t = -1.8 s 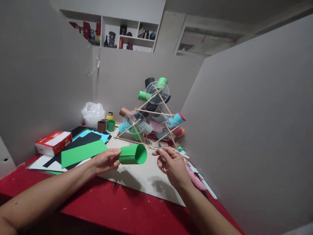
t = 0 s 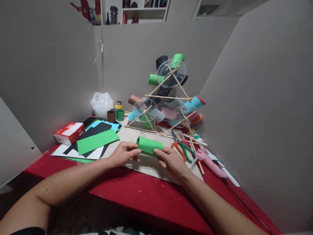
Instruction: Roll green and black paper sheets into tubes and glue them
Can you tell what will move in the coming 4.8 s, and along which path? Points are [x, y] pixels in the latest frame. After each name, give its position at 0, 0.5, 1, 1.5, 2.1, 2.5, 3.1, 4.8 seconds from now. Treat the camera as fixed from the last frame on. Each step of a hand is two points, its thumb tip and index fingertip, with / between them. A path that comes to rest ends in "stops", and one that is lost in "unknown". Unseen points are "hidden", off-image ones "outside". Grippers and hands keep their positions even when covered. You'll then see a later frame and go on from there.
green paper tube: [150, 146] [149, 146] [149, 147] [148, 144] [149, 145] [151, 146] [151, 144] [138, 141]
left hand: [144, 152]/[141, 156] [142, 148]/[140, 155] [143, 148]/[140, 152] [142, 144]/[141, 148] [143, 147]/[143, 148] [145, 152]/[143, 154] [139, 145]/[140, 146] [137, 153]/[146, 138]
right hand: [153, 152]/[151, 151] [152, 151]/[151, 153] [152, 152]/[152, 156] [153, 150]/[154, 156] [154, 148]/[151, 150] [156, 147]/[153, 150] [154, 146]/[157, 152] [146, 150]/[141, 155]

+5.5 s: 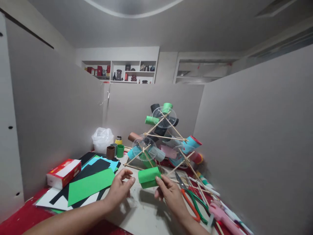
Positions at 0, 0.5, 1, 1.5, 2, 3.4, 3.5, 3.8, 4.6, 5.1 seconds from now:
green paper tube: [149, 178] [146, 182] [145, 183] stops
left hand: [136, 177]/[134, 176] [140, 182]/[134, 191] [141, 184]/[140, 194] [142, 187]/[141, 196] [141, 186]/[141, 195] [142, 187]/[141, 191] [142, 187]/[141, 190] [143, 187]/[142, 191] [143, 188]/[139, 193] [142, 186]/[141, 189]
right hand: [155, 176]/[154, 184] [153, 180]/[150, 187] [152, 181]/[148, 186] [151, 181]/[149, 187] [149, 184]/[146, 189] [150, 185]/[147, 189] [150, 185]/[148, 190] [151, 185]/[149, 190] [152, 183]/[154, 195] [152, 183]/[151, 192]

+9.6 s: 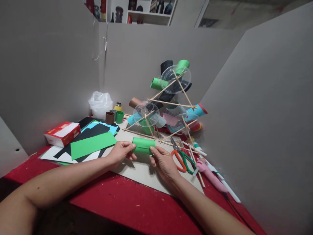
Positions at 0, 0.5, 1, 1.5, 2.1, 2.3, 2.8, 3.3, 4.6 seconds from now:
green paper tube: [144, 146] [144, 146] [143, 146] [145, 145] [153, 143] [149, 148] [149, 148] [155, 147] [151, 148]
left hand: [139, 144]/[136, 152] [140, 145]/[136, 151] [140, 144]/[136, 151] [140, 146]/[137, 152] [138, 145]/[138, 150] [135, 143]/[136, 146] [136, 153]/[143, 144] [135, 147]/[138, 138] [147, 152]/[146, 155]
right hand: [150, 147]/[148, 149] [149, 147]/[149, 149] [149, 148]/[148, 149] [151, 146]/[150, 147] [158, 144]/[157, 146] [153, 151]/[151, 153] [151, 154]/[148, 156] [162, 151]/[161, 160] [163, 147]/[156, 149]

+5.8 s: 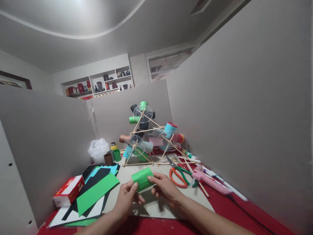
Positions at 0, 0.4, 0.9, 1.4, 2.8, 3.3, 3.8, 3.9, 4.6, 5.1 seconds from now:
right hand: [146, 177]/[146, 179] [146, 179]/[146, 181] [147, 181]/[147, 181] [147, 179]/[147, 181] [148, 181]/[148, 183] [149, 177]/[150, 184] [149, 180]/[151, 184] [149, 180]/[151, 184] [149, 180]/[152, 185] [148, 184]/[151, 189]

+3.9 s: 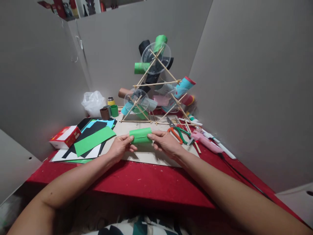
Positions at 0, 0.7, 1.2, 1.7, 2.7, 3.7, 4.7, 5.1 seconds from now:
right hand: [146, 135]/[147, 138] [146, 135]/[148, 140] [145, 138]/[147, 143] [146, 138]/[147, 140] [144, 142]/[146, 145] [144, 137]/[148, 143] [152, 130]/[148, 129] [145, 139]/[139, 135]

